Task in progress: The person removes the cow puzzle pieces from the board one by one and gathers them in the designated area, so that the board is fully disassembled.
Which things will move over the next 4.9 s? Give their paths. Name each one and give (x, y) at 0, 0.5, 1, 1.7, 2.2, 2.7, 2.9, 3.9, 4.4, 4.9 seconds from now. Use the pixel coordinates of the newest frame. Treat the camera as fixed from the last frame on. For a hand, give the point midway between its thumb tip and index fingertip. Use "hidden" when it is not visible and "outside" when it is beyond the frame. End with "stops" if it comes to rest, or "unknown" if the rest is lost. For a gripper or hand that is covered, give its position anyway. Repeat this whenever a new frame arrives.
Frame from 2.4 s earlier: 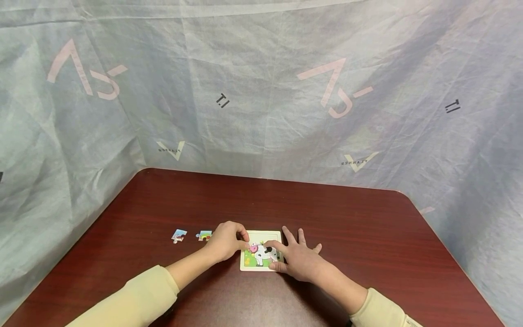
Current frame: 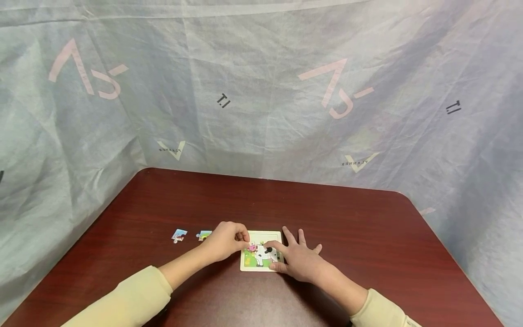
pink cow-face puzzle piece: (252, 248) (247, 243) (232, 242) (206, 242) (188, 246) (174, 249) stops
left hand: (251, 245) (246, 240) (232, 238) (206, 239) (189, 242) (176, 243) (174, 244) (181, 238) (203, 236) (228, 237)

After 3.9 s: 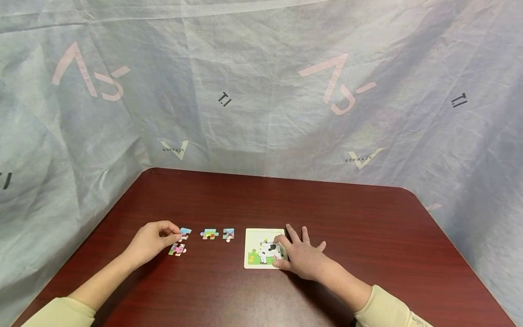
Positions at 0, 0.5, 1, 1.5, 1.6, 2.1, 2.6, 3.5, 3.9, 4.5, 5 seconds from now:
left hand: (185, 237) (207, 234) (231, 235) (247, 237) (249, 238) (262, 241) (267, 244) stops

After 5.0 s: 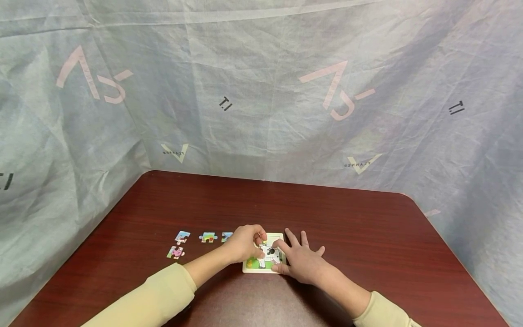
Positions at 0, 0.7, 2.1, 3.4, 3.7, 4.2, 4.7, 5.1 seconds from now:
white cow-body puzzle piece: (264, 250) (263, 248) (238, 248) (202, 254) stops
left hand: (267, 250) (265, 244) (238, 240) (206, 246) (205, 246) (211, 244) (221, 244) (230, 245)

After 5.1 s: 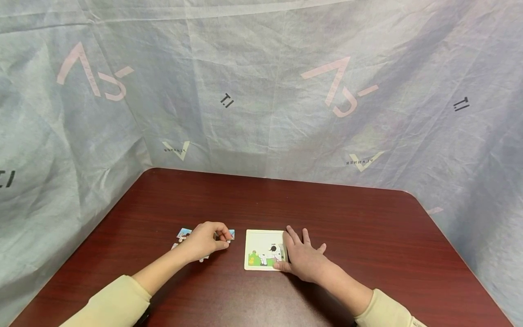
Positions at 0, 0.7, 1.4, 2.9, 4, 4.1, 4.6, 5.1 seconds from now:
left hand: (232, 243) (260, 248) (275, 249) (276, 248) (276, 245) (276, 246) (277, 250) (273, 244)

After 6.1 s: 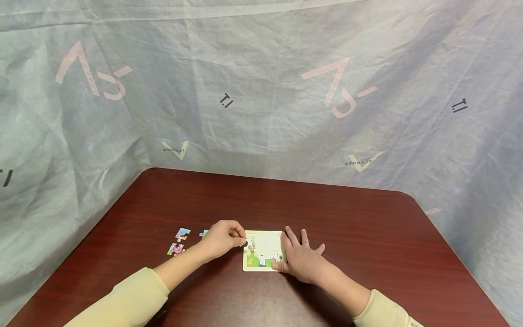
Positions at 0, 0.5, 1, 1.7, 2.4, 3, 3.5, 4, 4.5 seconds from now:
black-spotted cow-rump puzzle piece: (248, 243) (230, 243) (225, 250) stops
left hand: (247, 240) (229, 240) (225, 246) (231, 248) (253, 254) (257, 260) stops

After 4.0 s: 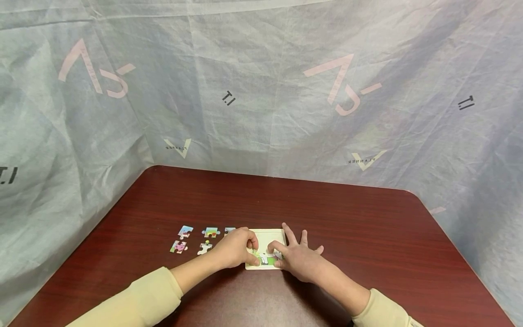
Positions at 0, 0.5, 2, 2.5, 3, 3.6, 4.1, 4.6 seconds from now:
green and yellow corner puzzle piece: (255, 257) (254, 256) (238, 254) (221, 253) (205, 255) (181, 257) (169, 260) (167, 266)
left hand: (260, 258) (260, 259) (241, 246) (222, 246) (207, 247) (184, 250) (176, 252) (178, 254)
right hand: (277, 259) (277, 260) (277, 259) (278, 252) (279, 251) (281, 249) (282, 255) unknown

